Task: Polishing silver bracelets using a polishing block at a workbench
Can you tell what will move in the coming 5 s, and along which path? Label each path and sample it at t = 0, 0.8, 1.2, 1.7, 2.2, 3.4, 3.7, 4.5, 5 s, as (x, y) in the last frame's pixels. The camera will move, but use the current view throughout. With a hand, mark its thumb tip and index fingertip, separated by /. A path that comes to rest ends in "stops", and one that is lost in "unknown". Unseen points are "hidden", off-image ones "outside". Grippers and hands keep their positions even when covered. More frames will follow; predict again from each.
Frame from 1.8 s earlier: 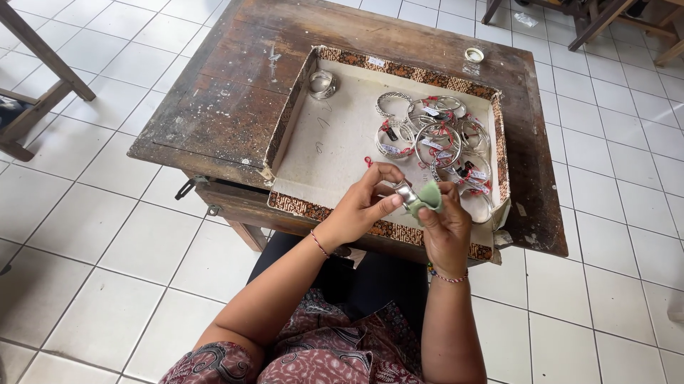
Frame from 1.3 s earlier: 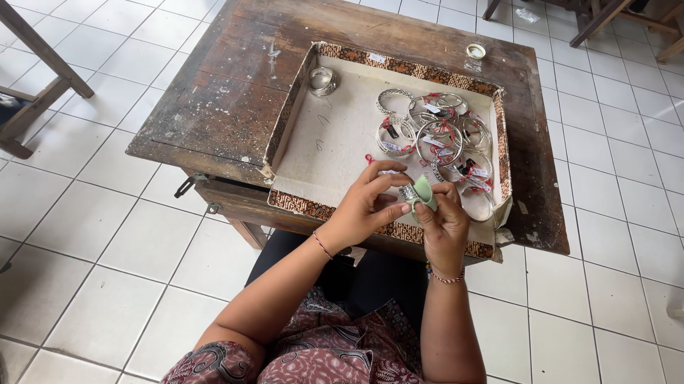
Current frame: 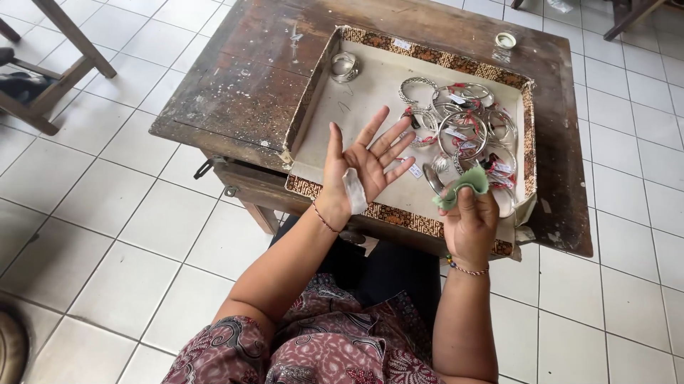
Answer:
green polishing cloth: (464, 187) (458, 179) (475, 147) (452, 104) (457, 110) (461, 114) (454, 113) (469, 108) (510, 69)
wide silver cuff bracelet: (434, 178) (431, 178) (448, 147) (431, 124) (434, 111) (437, 112) (432, 118) (439, 109) (418, 74)
left hand: (330, 123)/(388, 110) (437, 163)/(446, 161) (444, 133)/(445, 145) (433, 112)/(432, 119) (429, 112)/(429, 112) (428, 115)/(429, 104) (430, 120)/(433, 109) (432, 110)/(434, 98) (419, 79)/(420, 65)
right hand: (467, 190)/(456, 190) (458, 185)/(451, 190) (470, 158)/(462, 147) (452, 111)/(447, 113) (456, 106)/(463, 114) (454, 116)/(455, 121) (451, 118)/(460, 124) (468, 105)/(460, 112) (508, 78)/(497, 72)

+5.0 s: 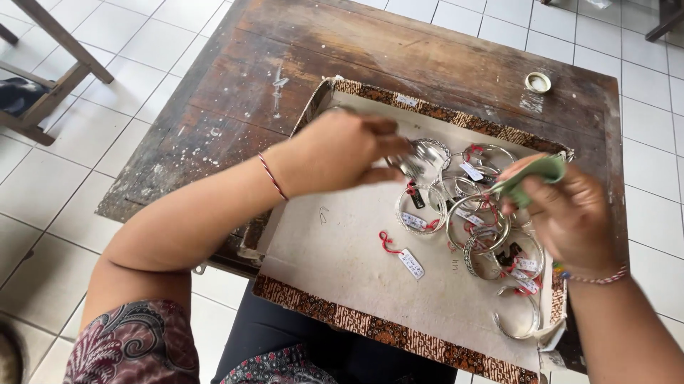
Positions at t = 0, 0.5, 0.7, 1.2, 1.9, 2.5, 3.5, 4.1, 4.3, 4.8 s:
green polishing cloth: (531, 177) (533, 156) (535, 155) outside outside outside (425, 328) (416, 201) (412, 207) (417, 217)
wide silver cuff bracelet: (411, 160) (363, 122) stops
multi-band silver bracelet: (420, 210) (420, 210) (420, 210) (416, 214) (364, 241) outside (410, 285) (404, 183) (404, 184) (408, 190)
left hand: (408, 182)/(413, 155) (352, 143)/(364, 116) (380, 164)/(396, 135) (395, 256)/(426, 239) (332, 271)/(347, 257) outside (412, 280)/(423, 267) (413, 156)/(412, 177) (417, 158)/(406, 184) (421, 163)/(405, 192)
right hand: (528, 187)/(513, 179) (530, 164)/(524, 155) (532, 161)/(524, 155) outside/(515, 376) outside/(474, 379) outside (442, 312)/(426, 325) (426, 188)/(422, 204) (416, 201)/(421, 214) (425, 213)/(423, 220)

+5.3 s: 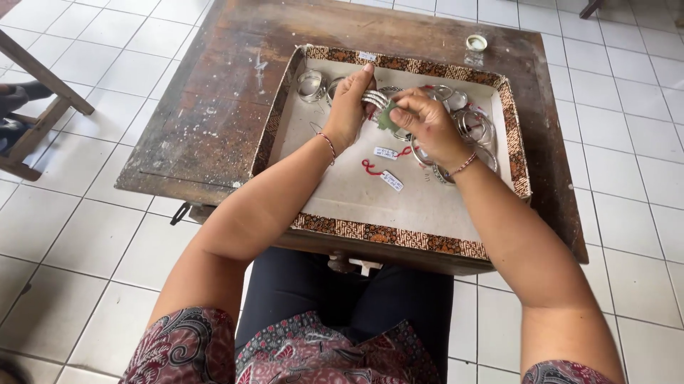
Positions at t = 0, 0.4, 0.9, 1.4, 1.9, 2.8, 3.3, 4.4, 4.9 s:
green polishing cloth: (388, 116) (393, 127) (398, 126) (403, 116) (396, 118) (399, 121) (404, 117) (398, 119) (412, 104)
multi-band silver bracelet: (375, 101) (385, 110) (385, 117) (403, 102) (404, 106) (401, 106) (392, 109) (393, 112) (398, 117)
left hand: (369, 65)/(364, 94) (381, 69)/(378, 103) (383, 86)/(380, 112) (400, 84)/(393, 107) (402, 86)/(390, 110) (400, 89)/(398, 115) (397, 72)/(397, 104) (400, 87)/(394, 111) (399, 80)/(393, 110)
right hand: (392, 113)/(390, 118) (395, 122)/(401, 141) (401, 118)/(402, 134) (409, 110)/(407, 122) (395, 115)/(403, 129) (397, 119)/(405, 129) (397, 115)/(402, 130) (395, 116)/(405, 129) (424, 99)/(411, 115)

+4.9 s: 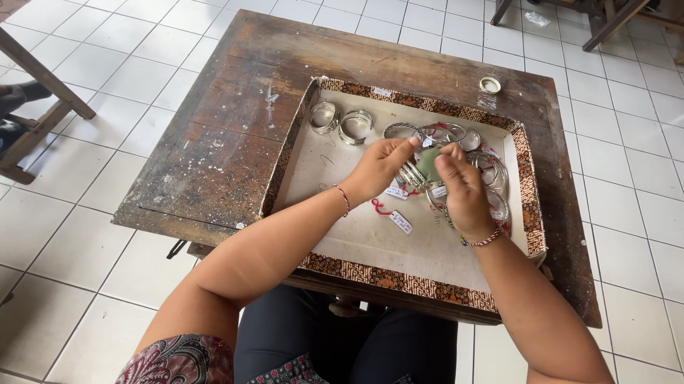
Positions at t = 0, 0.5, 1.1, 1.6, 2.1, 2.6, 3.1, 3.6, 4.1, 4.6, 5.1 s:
green polishing cloth: (429, 163) (415, 173) (445, 171) (403, 183) (414, 185) (430, 175) (440, 174) (435, 173) (432, 174) (434, 174) (423, 163)
multi-band silver bracelet: (413, 174) (407, 170) (413, 174) (411, 156) (417, 160) (421, 164) (428, 167) (423, 164) (422, 161) (421, 156) (411, 143)
left hand: (416, 137)/(407, 166) (408, 136)/(400, 164) (418, 141)/(396, 170) (411, 137)/(394, 165) (411, 141)/(401, 166) (424, 155)/(415, 165) (423, 155)/(419, 171) (421, 147)/(410, 172) (418, 145)/(410, 169) (415, 139)/(417, 156) (405, 122)/(401, 141)
right hand: (442, 160)/(426, 173) (437, 165)/(419, 151) (450, 150)/(459, 152) (427, 181)/(416, 183) (422, 165)/(422, 169) (436, 157)/(432, 160) (452, 150)/(433, 162) (443, 156)/(449, 142) (441, 159)/(432, 162) (441, 157)/(435, 177) (431, 147)/(428, 161)

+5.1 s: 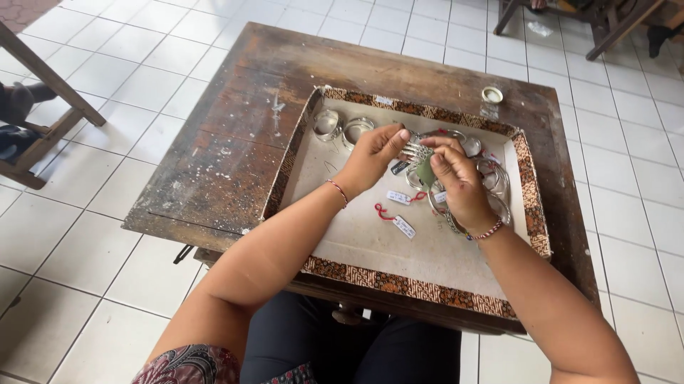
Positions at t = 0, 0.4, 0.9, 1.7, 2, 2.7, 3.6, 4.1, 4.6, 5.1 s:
green polishing cloth: (425, 171) (427, 176) (428, 178) (429, 185) (431, 182) (431, 178) (429, 177) (431, 179) (430, 180) (423, 186)
multi-band silver bracelet: (414, 151) (414, 161) (415, 160) (427, 164) (428, 164) (422, 162) (418, 164) (420, 164) (420, 167) (415, 173)
left hand: (407, 131)/(404, 149) (414, 138)/(409, 158) (410, 138)/(414, 154) (422, 160)/(415, 175) (423, 162)/(413, 174) (420, 148)/(407, 170) (412, 144)/(401, 163) (413, 146)/(414, 166) (420, 153)/(414, 172) (423, 157)/(413, 174)
right hand: (433, 155)/(430, 169) (431, 161)/(432, 181) (433, 167)/(433, 187) (432, 170)/(428, 184) (437, 168)/(433, 183) (439, 164)/(441, 181) (440, 165)/(427, 172) (440, 164)/(418, 154) (439, 167)/(421, 164) (428, 173)/(432, 190)

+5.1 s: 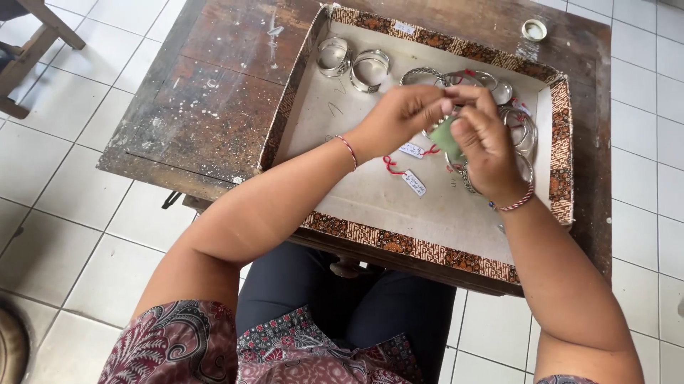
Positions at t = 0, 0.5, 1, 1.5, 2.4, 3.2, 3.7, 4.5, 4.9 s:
green polishing cloth: (446, 138) (462, 132) (446, 135) (442, 137) (438, 144) (437, 137) (448, 133) stops
multi-band silver bracelet: (438, 121) (450, 107) (439, 103) (439, 104) (437, 112) (441, 111) (446, 108) (437, 98) (445, 108)
left hand: (451, 101)/(436, 122) (438, 73)/(445, 87) (455, 101)/(457, 94) (453, 103)/(455, 96) (437, 73)/(453, 90) (443, 87)/(452, 93) (444, 87)/(453, 87) (424, 59)/(456, 95) (443, 82)/(452, 80)
right hand: (456, 121)/(456, 143) (479, 120)/(461, 125) (457, 123)/(457, 140) (451, 124)/(448, 136) (443, 131)/(446, 147) (446, 130)/(452, 142) (458, 127)/(452, 137) (454, 130)/(445, 138) (451, 127)/(454, 141)

